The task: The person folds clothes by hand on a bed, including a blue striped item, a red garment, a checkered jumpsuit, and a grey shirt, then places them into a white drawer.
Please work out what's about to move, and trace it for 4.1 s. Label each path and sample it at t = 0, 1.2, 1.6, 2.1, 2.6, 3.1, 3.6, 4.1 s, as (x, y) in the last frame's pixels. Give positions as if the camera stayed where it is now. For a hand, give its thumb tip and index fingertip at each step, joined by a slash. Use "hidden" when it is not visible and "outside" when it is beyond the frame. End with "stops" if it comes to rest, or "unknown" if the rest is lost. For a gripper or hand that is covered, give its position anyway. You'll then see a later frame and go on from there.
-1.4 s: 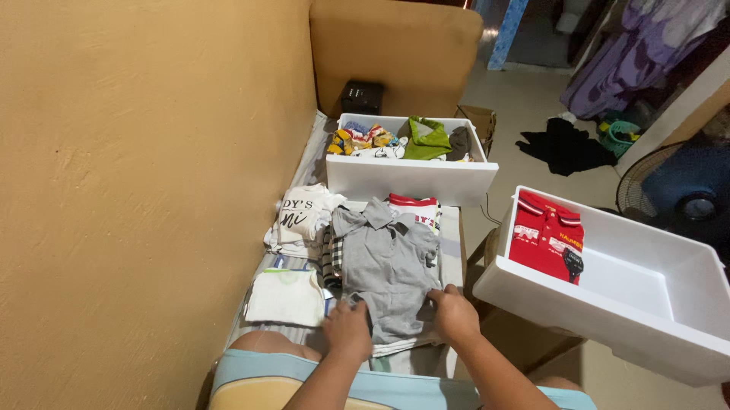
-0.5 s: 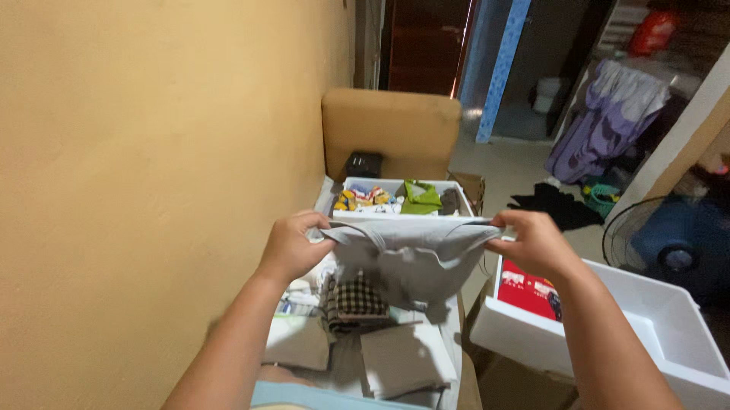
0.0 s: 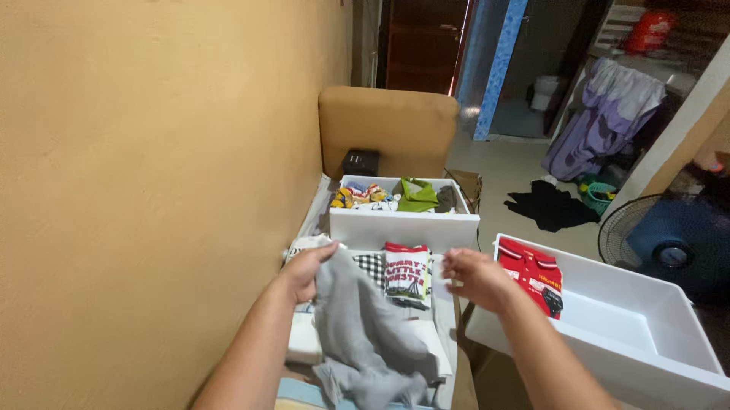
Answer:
grey polo shirt: (367, 333) (396, 274) (399, 279) (402, 269) (405, 359) (401, 357) (402, 369) (401, 361)
left hand: (335, 247)/(349, 256) (336, 237)/(333, 221) (342, 225)/(350, 230) (332, 286)/(330, 274) (367, 405)/(351, 391) (375, 330)/(369, 326) (372, 331)/(368, 326) (387, 339)/(381, 323)
right hand: (452, 252)/(448, 259) (460, 234)/(455, 221) (458, 244)/(454, 226) (487, 289)/(489, 280) (467, 405)/(457, 397) (420, 321)/(422, 309) (422, 337)/(427, 324) (419, 310)/(424, 308)

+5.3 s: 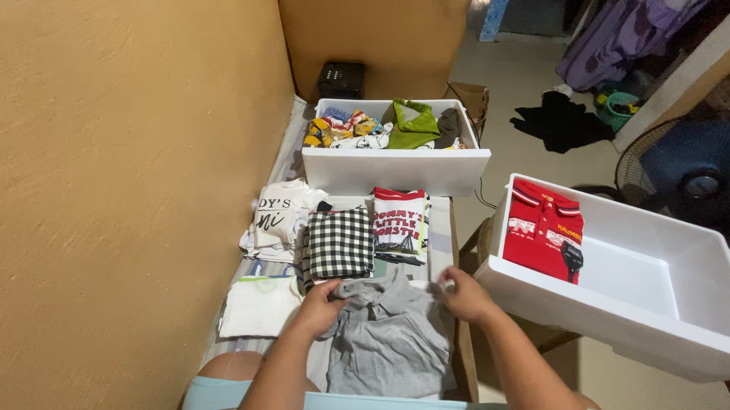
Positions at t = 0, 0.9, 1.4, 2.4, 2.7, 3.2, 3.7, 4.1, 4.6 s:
grey polo shirt: (390, 337) (384, 318) (391, 319) (392, 336) (380, 319) (391, 310) (383, 311) (373, 320) (371, 313)
left hand: (349, 301)/(351, 286) (348, 265)/(336, 250) (354, 389)/(358, 375) (343, 325)/(344, 327) (331, 316)/(317, 310) (350, 308)/(326, 292) (409, 362)/(397, 318) (376, 317)/(375, 280) (324, 248)/(374, 248)
right hand: (435, 289)/(442, 284) (415, 259)/(426, 243) (437, 378)/(426, 365) (449, 307)/(448, 302) (428, 296)/(432, 289) (438, 287)/(449, 295) (432, 313)/(446, 315) (399, 302)/(412, 283) (397, 291)/(412, 237)

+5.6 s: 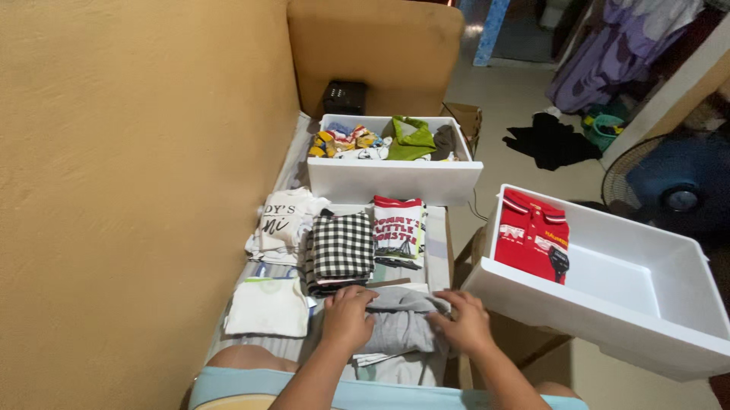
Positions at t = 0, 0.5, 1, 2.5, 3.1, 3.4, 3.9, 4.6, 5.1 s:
grey polo shirt: (399, 321) (389, 324) (387, 324) (388, 323) (403, 318) (394, 295) (386, 323) (394, 311) (388, 316)
left hand: (369, 316)/(374, 293) (355, 308)/(350, 296) (334, 324)/(326, 314) (351, 333)/(345, 337) (363, 314)/(367, 320) (360, 301)/(371, 305) (360, 298)/(368, 305) (377, 295)/(371, 296) (380, 298)/(363, 301)
right hand: (432, 318)/(435, 292) (421, 308)/(427, 297) (445, 331)/(449, 326) (399, 362)/(391, 319) (365, 357)/(370, 311) (416, 316)/(414, 309) (414, 332)/(402, 321) (413, 290)/(422, 289) (402, 296)/(412, 284)

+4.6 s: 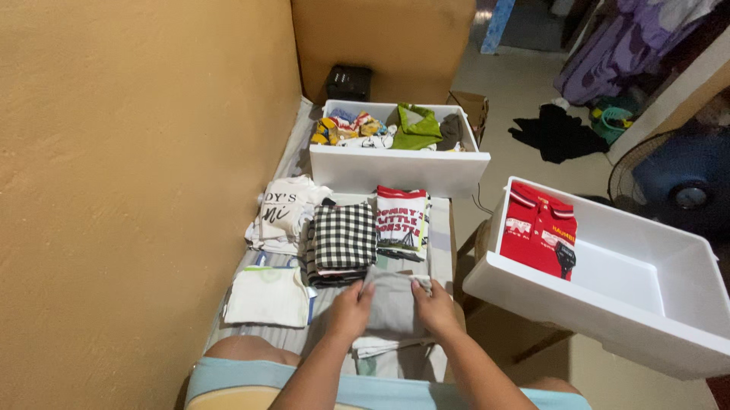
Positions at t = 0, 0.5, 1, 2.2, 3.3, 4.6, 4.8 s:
grey polo shirt: (392, 304) (386, 309) (389, 317) (367, 258) (340, 222) (332, 236) (337, 232)
black and white checkered garment: (341, 237) (341, 237) (341, 237) (341, 237) (341, 237) (341, 237) (292, 232)
left hand: (374, 289)/(368, 289) (377, 291)/(360, 294) (380, 288)/(365, 282) (363, 248)/(346, 249) (341, 217)/(314, 206) (302, 224)/(297, 240) (299, 246)/(299, 256)
right hand: (412, 284)/(421, 282) (400, 290)/(411, 277) (401, 285)/(404, 288) (390, 241)/(394, 254) (350, 212)/(362, 196) (328, 247)/(328, 222) (313, 283)/(321, 222)

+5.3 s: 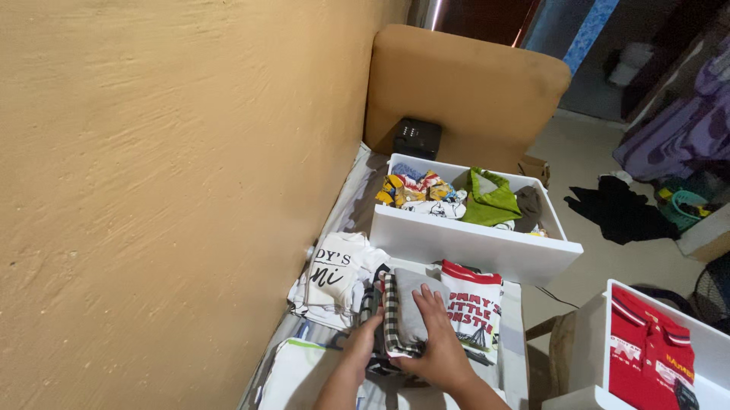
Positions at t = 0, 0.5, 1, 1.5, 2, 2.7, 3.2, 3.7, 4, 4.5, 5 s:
grey polo shirt: (417, 305) (446, 303) (636, 390) outside outside outside (718, 402) stops
black and white checkered garment: (391, 312) (436, 339) outside outside outside outside outside outside stops
stack of pink, red and blue tops: hidden (397, 305) (590, 406) outside outside (717, 368) (692, 349) outside (693, 371) outside outside
grey and black striped garment: (370, 305) (375, 318) (516, 373) (608, 407) (593, 398) (584, 337) (578, 348) (626, 394) outside (457, 403) (416, 407)
left hand: (380, 313)/(384, 319) (396, 327)/(411, 329) outside/(550, 380) outside outside (656, 375)/(649, 363) (661, 357)/(662, 354) (729, 371)/outside (664, 401)/(677, 397) outside outside
right hand: (398, 361)/(416, 289) (422, 384)/(453, 300) outside outside outside outside (721, 400)/(717, 369) outside/(648, 409) outside/(610, 402) outside outside

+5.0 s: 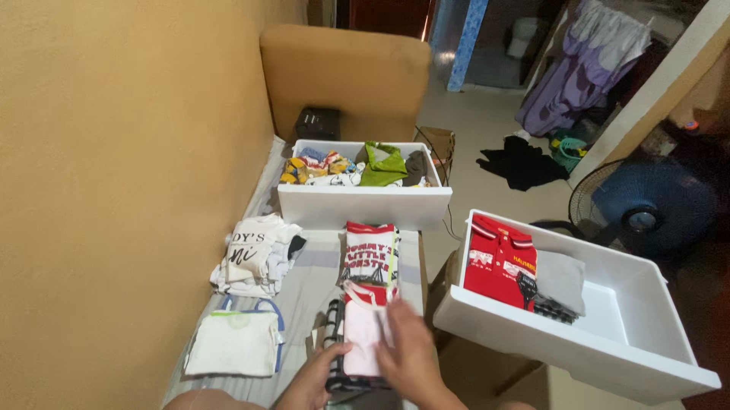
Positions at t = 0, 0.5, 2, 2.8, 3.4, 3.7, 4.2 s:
stack of pink, red and blue tops: (367, 330) (383, 324) (417, 328) (564, 267) (557, 260) (580, 264) (580, 264)
grey and black striped garment: (335, 336) (335, 348) (334, 332) (334, 332) (334, 332) (334, 332) (361, 351)
left hand: (346, 345)/(354, 345) (348, 345)/(351, 340) (388, 332)/(386, 296) (558, 257)/(539, 254) (467, 243)/(473, 229) (324, 294)/(300, 286) (348, 348)/(324, 335)
right hand: (368, 351)/(399, 299) (408, 329)/(392, 321) (435, 327)/(426, 303) (580, 265)/(591, 268) (540, 261)/(554, 239) (540, 249)/(554, 226) (372, 351)/(393, 320)

